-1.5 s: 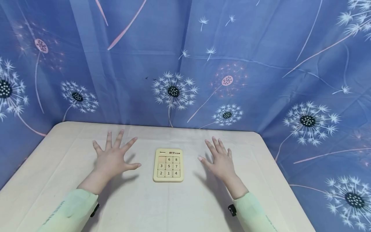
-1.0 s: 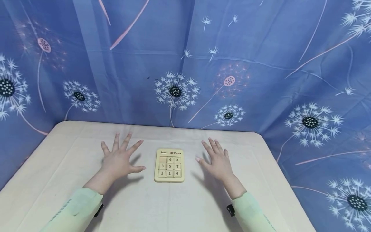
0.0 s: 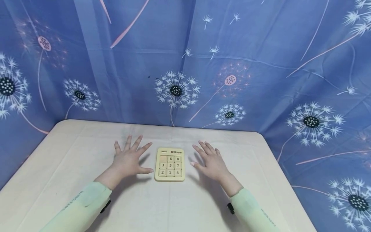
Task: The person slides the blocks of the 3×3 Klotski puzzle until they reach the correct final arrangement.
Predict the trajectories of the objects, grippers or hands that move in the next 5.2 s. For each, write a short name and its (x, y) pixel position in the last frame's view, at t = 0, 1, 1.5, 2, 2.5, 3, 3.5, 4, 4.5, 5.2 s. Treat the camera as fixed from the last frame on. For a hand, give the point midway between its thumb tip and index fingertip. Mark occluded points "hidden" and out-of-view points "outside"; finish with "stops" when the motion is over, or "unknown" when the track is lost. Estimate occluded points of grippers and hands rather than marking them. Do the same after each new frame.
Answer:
left hand: (154, 156) (163, 162) (165, 165) stops

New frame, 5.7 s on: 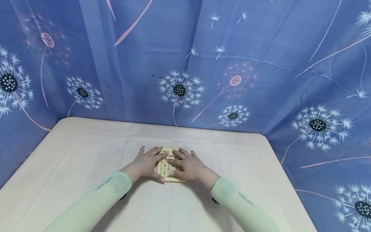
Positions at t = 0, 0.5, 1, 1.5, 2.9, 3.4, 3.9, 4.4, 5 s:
right hand: (170, 167) (173, 166) (184, 165) stops

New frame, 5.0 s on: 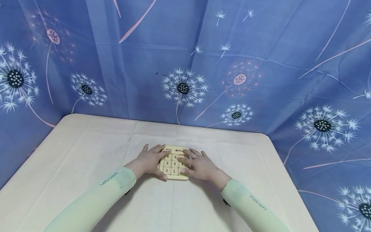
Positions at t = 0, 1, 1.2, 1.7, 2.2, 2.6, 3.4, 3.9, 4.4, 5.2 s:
right hand: (181, 165) (180, 164) (181, 164) (187, 167) (187, 171) stops

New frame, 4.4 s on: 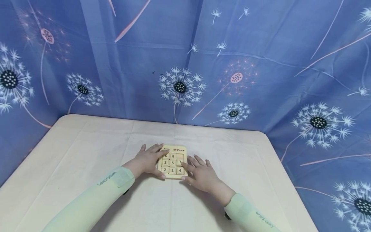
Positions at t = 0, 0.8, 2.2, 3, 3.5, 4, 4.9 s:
right hand: (184, 170) (183, 167) (184, 164) (185, 171) (185, 179) stops

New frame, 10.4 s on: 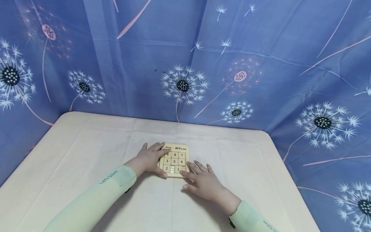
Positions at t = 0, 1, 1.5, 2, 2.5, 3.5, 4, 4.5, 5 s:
right hand: (183, 179) (187, 179) (188, 179) (187, 179) (177, 178) (171, 177) (172, 177) unknown

